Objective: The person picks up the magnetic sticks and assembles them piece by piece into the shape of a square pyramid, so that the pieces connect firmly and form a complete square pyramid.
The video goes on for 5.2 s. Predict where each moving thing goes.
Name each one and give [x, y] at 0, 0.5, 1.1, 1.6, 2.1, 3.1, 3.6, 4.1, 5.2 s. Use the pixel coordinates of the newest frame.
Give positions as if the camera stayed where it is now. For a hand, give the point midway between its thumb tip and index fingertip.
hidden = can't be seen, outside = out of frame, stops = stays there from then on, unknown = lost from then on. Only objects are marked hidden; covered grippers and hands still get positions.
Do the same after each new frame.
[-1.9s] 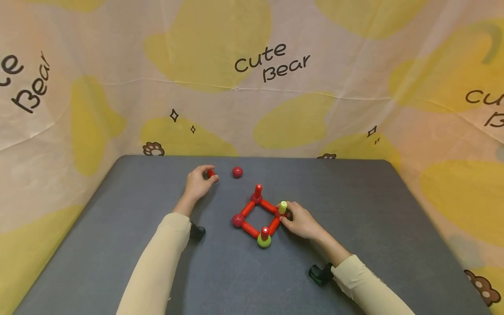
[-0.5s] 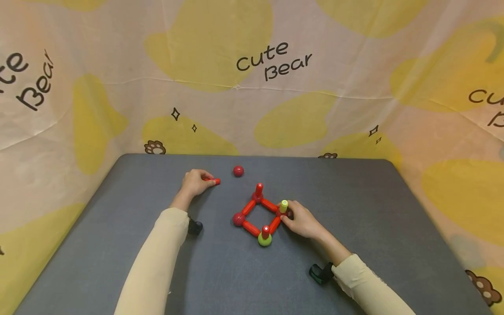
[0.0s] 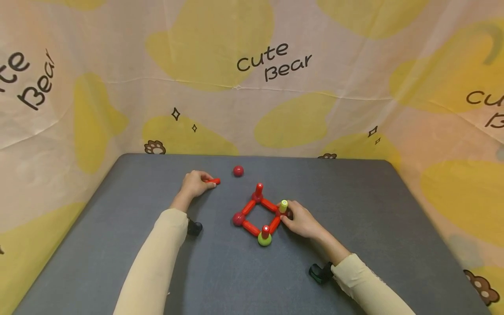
red magnetic stick: [213, 180] [216, 183] [227, 189] [237, 205] [239, 210] [240, 217] [243, 222] [242, 221] [249, 216]
left hand: [210, 183] [214, 186] [228, 193] [237, 208] [238, 213] [238, 223] [241, 229] [240, 228] [248, 218]
right hand: [276, 214] [276, 214] [276, 213] [276, 213] [276, 214] [278, 226] [275, 221] [273, 223] [266, 221]

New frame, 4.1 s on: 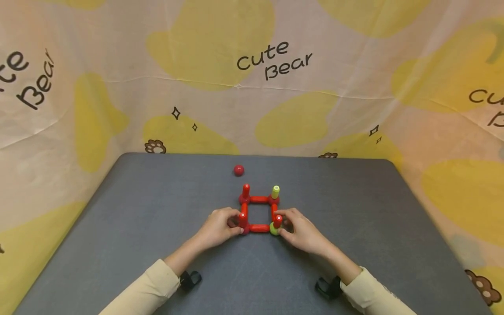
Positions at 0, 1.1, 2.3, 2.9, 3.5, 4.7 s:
red magnetic stick: [243, 220] [249, 215] stops
left hand: [241, 227] [249, 218] [242, 202] [245, 189] [251, 196] [253, 201]
right hand: [274, 223] [267, 220] [275, 207] [270, 194] [266, 198] [263, 202]

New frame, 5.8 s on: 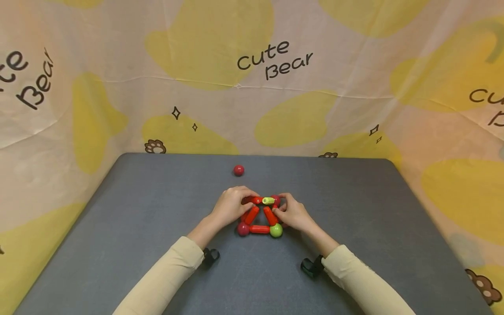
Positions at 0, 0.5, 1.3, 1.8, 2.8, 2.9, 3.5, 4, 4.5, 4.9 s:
red magnetic ball: [239, 171] [239, 171] [239, 170] [239, 171] [252, 191] [255, 194] [261, 202] stops
left hand: [253, 202] [243, 189] [237, 168] [240, 170] [253, 192] [255, 195] [260, 203] [261, 203] [261, 203] [250, 201]

